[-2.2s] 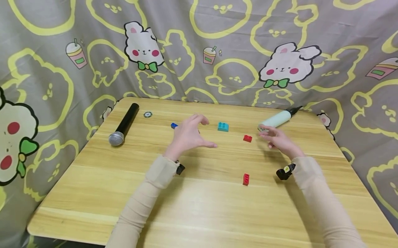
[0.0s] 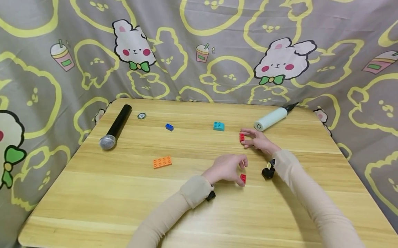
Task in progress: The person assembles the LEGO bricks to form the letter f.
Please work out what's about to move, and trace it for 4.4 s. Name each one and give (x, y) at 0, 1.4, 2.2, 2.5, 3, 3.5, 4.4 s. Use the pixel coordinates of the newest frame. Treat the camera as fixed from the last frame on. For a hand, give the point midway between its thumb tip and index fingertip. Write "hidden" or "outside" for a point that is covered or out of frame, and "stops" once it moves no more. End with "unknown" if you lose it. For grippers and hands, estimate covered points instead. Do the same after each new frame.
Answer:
red LEGO brick: (243, 179) (217, 156) stops
red LEGO brick: (242, 138) (241, 138) (242, 138) (242, 139) (238, 142) (218, 149) (215, 153)
left hand: (246, 178) (219, 154) (216, 156) stops
right hand: (243, 136) (243, 136) (243, 136) (243, 136) (239, 142) (220, 150) (217, 154)

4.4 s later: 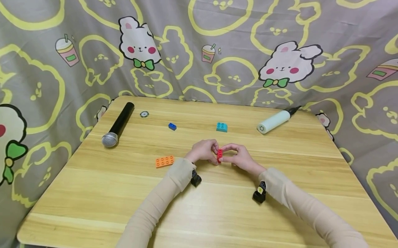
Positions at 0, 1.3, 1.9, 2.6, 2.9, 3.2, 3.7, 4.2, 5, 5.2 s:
orange LEGO plate: (165, 162) (165, 162) (165, 162) (165, 160) (177, 159) (202, 150) (223, 154) stops
left hand: (219, 159) (218, 159) (188, 153) (160, 162) (173, 160) (197, 152) (220, 155) (221, 156) stops

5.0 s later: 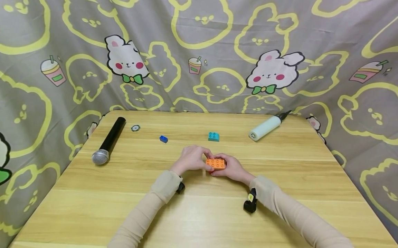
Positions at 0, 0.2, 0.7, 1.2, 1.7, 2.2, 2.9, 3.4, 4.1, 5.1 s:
small dark blue LEGO brick: (164, 139) (164, 139) (164, 139) (164, 139) (164, 139) (164, 139) (164, 138) (170, 138) (203, 152) (211, 159)
left hand: (214, 166) (214, 166) (214, 165) (214, 164) (193, 146) (160, 140) (163, 141) (170, 140) (204, 154) (213, 161)

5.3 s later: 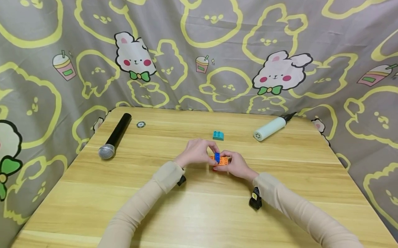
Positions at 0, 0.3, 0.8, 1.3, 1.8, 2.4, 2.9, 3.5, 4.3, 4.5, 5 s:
right hand: (216, 165) (216, 165) (216, 165) (216, 165) (216, 164) (217, 165) (217, 165) (221, 162) (220, 142) (221, 139) (220, 137)

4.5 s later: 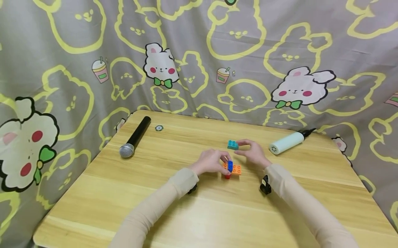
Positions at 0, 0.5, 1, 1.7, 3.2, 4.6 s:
teal LEGO brick: (233, 145) (231, 145) (238, 147) (241, 152) (236, 162) (236, 163)
right hand: (237, 147) (235, 146) (242, 148) (245, 154) (239, 163) (240, 169)

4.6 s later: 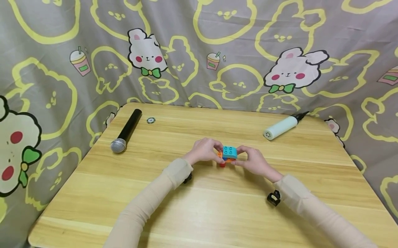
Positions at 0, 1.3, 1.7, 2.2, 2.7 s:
red LEGO brick: (223, 165) (225, 170) (224, 156) (220, 152) (220, 154)
red LEGO brick: hidden (225, 163) (224, 151) (220, 147) (221, 148)
orange LEGO plate: (227, 160) (228, 157) (227, 145) (222, 143) (223, 144)
small dark blue LEGO brick: (225, 158) (226, 153) (223, 140) stops
teal LEGO brick: (229, 152) (231, 147) (228, 137) stops
left hand: (225, 158) (224, 157) (221, 145) (218, 142) (219, 143)
right hand: (234, 159) (236, 158) (234, 144) (229, 142) (230, 145)

